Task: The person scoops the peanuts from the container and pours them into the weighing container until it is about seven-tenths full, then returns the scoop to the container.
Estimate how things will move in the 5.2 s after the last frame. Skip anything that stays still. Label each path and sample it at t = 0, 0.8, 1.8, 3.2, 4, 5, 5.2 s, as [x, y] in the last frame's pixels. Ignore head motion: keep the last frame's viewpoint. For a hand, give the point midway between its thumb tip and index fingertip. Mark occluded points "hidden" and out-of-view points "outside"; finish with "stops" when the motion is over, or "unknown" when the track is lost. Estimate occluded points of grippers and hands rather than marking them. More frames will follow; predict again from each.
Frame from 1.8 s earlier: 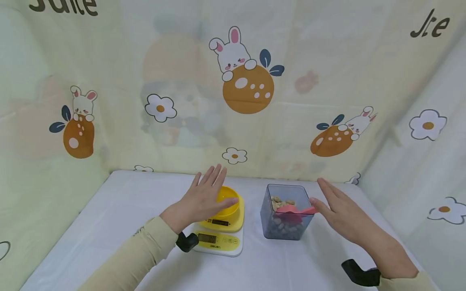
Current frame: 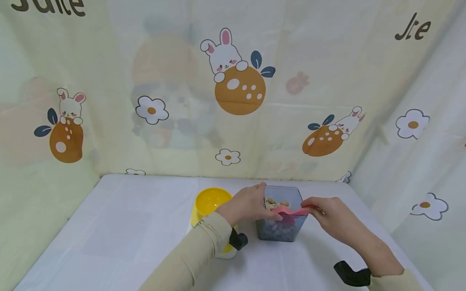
pink plastic scoop: [293, 212] [290, 213] [296, 206] [291, 205] [287, 206] stops
right hand: [307, 208] [302, 207] [310, 196] [300, 197] stops

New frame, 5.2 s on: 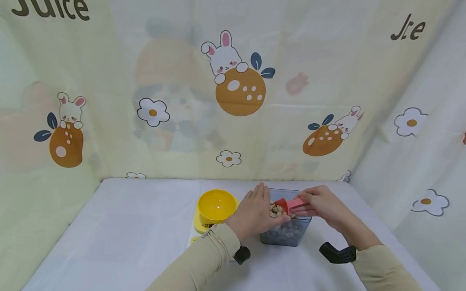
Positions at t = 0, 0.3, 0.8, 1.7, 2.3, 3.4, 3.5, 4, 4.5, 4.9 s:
pink plastic scoop: [286, 206] [287, 206] [284, 206] [287, 208] [288, 205] [290, 202] [291, 202] [296, 200] [292, 195] [283, 191]
left hand: [285, 199] [284, 200] [284, 200] [284, 200] [284, 203] [284, 204] [284, 204] [284, 203] [273, 196] [260, 193]
right hand: [301, 196] [303, 196] [301, 196] [307, 197] [314, 196] [317, 196] [318, 197] [324, 196] [321, 190] [311, 186]

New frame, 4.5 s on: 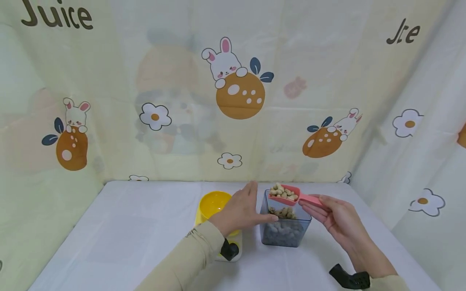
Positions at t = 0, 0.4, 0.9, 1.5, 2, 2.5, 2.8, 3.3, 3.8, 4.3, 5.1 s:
pink plastic scoop: [292, 196] [283, 192] [267, 192] [249, 192] [236, 195] [232, 197] [231, 199] [236, 198] [248, 189] [261, 182] [291, 185]
left hand: [273, 197] [261, 194] unknown
right hand: [320, 191] [310, 187] [296, 185] [276, 185] [260, 188] [251, 189] [247, 193] [250, 193] [268, 183] [286, 178] [316, 182]

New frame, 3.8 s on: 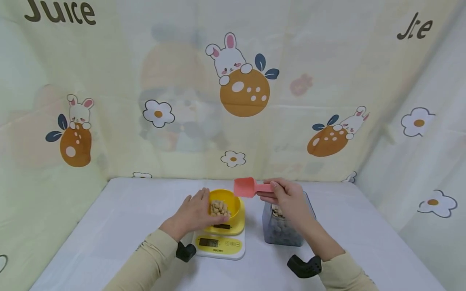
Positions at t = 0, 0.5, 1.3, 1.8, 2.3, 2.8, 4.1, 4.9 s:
pink plastic scoop: [251, 188] [265, 181] [295, 185] [308, 192] [307, 198] [304, 202] [298, 206] [299, 211]
left hand: [226, 201] [234, 196] [260, 194] [279, 197] [284, 200] stops
right hand: [272, 182] [290, 177] [322, 182] [334, 189] [331, 190] [321, 195] [306, 198] [311, 196]

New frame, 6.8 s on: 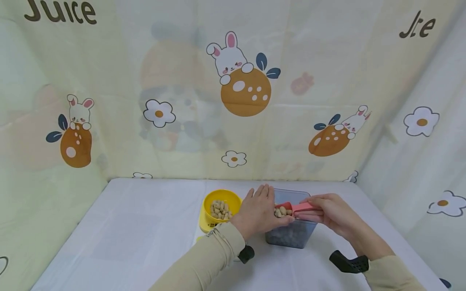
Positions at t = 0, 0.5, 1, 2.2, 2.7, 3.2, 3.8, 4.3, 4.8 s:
pink plastic scoop: [290, 209] [293, 209] [294, 208] [303, 205] [304, 199] [298, 195] [283, 193] [276, 192] [264, 191]
right hand: [308, 198] [314, 198] [317, 196] [331, 198] [332, 193] [326, 189] [311, 185] [302, 184] [291, 183]

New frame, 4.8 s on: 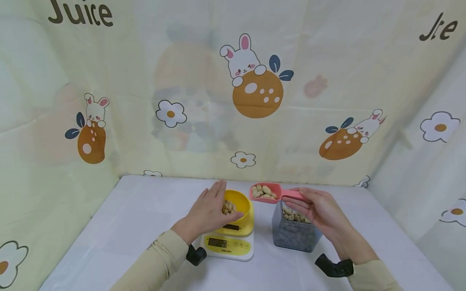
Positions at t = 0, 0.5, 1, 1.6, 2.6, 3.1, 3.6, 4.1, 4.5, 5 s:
pink plastic scoop: [274, 193] [263, 194] [256, 196] [253, 197] [262, 192] [284, 184] [305, 184] [320, 191] [320, 197] [318, 202]
right hand: [301, 186] [290, 187] [281, 188] [273, 189] [284, 185] [310, 179] [333, 181] [347, 186] [345, 190] [341, 192]

